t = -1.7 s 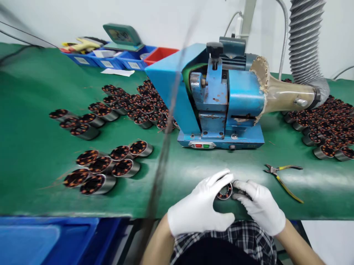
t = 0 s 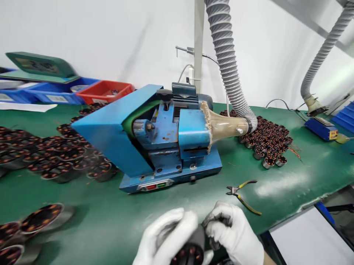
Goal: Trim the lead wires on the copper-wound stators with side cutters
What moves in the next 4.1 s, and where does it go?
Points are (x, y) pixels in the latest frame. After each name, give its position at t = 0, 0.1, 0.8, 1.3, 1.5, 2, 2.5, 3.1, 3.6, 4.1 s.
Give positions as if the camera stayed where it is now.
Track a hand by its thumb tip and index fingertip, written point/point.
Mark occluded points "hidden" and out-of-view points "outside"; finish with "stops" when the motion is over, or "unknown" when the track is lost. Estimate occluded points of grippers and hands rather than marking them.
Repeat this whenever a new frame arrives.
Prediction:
yellow-handled side cutters: (241, 193) (241, 193) (248, 196) (252, 198) (251, 220) (231, 243) (224, 246) (219, 222) (307, 169) (246, 189)
copper-wound steel stator: (189, 247) (187, 246) (189, 235) (196, 233) (200, 235) (201, 236) (201, 238) (178, 233) (188, 227) (195, 221)
right hand: (206, 226)/(205, 237) (209, 222)/(207, 231) (237, 197)/(230, 201) (247, 203)/(254, 193) (245, 233)/(244, 223) (228, 263)/(229, 250) (220, 257)/(219, 253) (222, 226)/(215, 223) (297, 165)/(294, 161) (252, 195)/(247, 178)

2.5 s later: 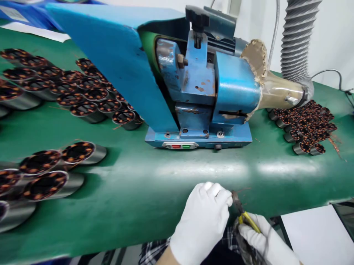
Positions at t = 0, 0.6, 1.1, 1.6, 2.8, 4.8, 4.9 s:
yellow-handled side cutters: (243, 215) (250, 198) outside (271, 168) (308, 180) (269, 225) (269, 227)
copper-wound steel stator: (221, 202) (201, 193) (208, 188) (214, 185) (232, 228) hidden (231, 255)
left hand: (221, 205)/(228, 209) (205, 187)/(210, 192) unknown
right hand: (241, 224)/(235, 216) (252, 202)/(241, 196) (343, 159)/(337, 154) (275, 175)/(273, 158) (281, 182)/(271, 181) (257, 242)/(246, 231) (258, 245)/(253, 242)

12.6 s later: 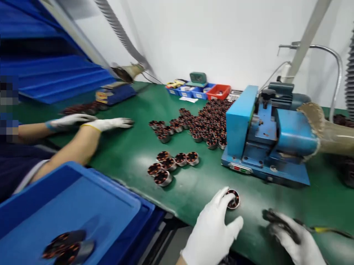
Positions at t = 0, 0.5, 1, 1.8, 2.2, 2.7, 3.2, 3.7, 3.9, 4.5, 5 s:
copper-wound steel stator: (232, 199) (261, 219) (254, 220) (254, 221) (252, 219) (258, 223) (256, 219) (250, 219) (250, 218) (259, 239) (260, 235)
left hand: (232, 219)/(231, 199) (269, 233)/(262, 193) (259, 233)/(256, 198) (264, 231)/(254, 197) (263, 235)/(257, 201) (275, 247)/(264, 198) (261, 220)/(264, 225) (256, 229)/(256, 200) (256, 230)/(255, 209) (262, 254)/(275, 239) (267, 250)/(275, 235)

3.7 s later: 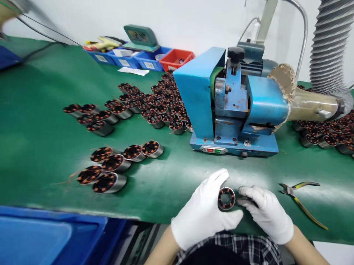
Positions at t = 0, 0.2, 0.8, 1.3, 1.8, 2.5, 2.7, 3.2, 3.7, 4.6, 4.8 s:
yellow-handled side cutters: (296, 195) (296, 195) (296, 195) (296, 195) (296, 195) (296, 195) (294, 190) (293, 232) (317, 211) (350, 180) outside
copper-wound steel stator: (226, 199) (227, 197) (236, 220) (236, 217) (235, 206) (235, 197) (250, 203) (257, 204) (257, 204) (235, 190) (237, 186)
left hand: (233, 206)/(232, 179) (233, 206)/(231, 187) (239, 230)/(250, 217) (244, 227)/(251, 212) (242, 216)/(250, 210) (243, 209)/(242, 191) (260, 213)/(257, 186) (262, 204)/(268, 210) (262, 204)/(267, 209) (239, 186)/(241, 186) (244, 186)/(243, 180)
right hand: (244, 197)/(238, 193) (246, 197)/(236, 194) (253, 204)/(258, 217) (259, 212)/(253, 211) (254, 196)/(248, 203) (303, 189)/(293, 180) (293, 199)/(298, 180) (294, 242)/(283, 227) unknown

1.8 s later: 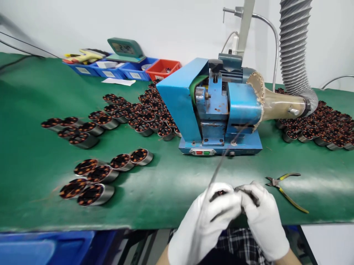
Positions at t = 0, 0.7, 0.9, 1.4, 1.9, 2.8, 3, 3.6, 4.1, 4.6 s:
yellow-handled side cutters: (281, 186) (281, 186) (279, 183) (278, 221) (297, 199) (323, 168) outside (296, 181) (307, 182) (307, 182)
copper-wound steel stator: (222, 203) (225, 197) (239, 200) (245, 200) (245, 200) (224, 189) (226, 185) (235, 197) (249, 207) (251, 210)
left hand: (229, 211)/(236, 204) (233, 207)/(231, 190) (248, 208)/(244, 183) (249, 199)/(255, 204) (249, 199)/(254, 203) (227, 185)/(230, 185) (232, 184)/(231, 179) (247, 201)/(244, 185) (265, 227)/(258, 190) unknown
right hand: (240, 191)/(235, 199) (286, 181)/(278, 175) (280, 192)/(283, 175) (279, 230)/(272, 219) unknown

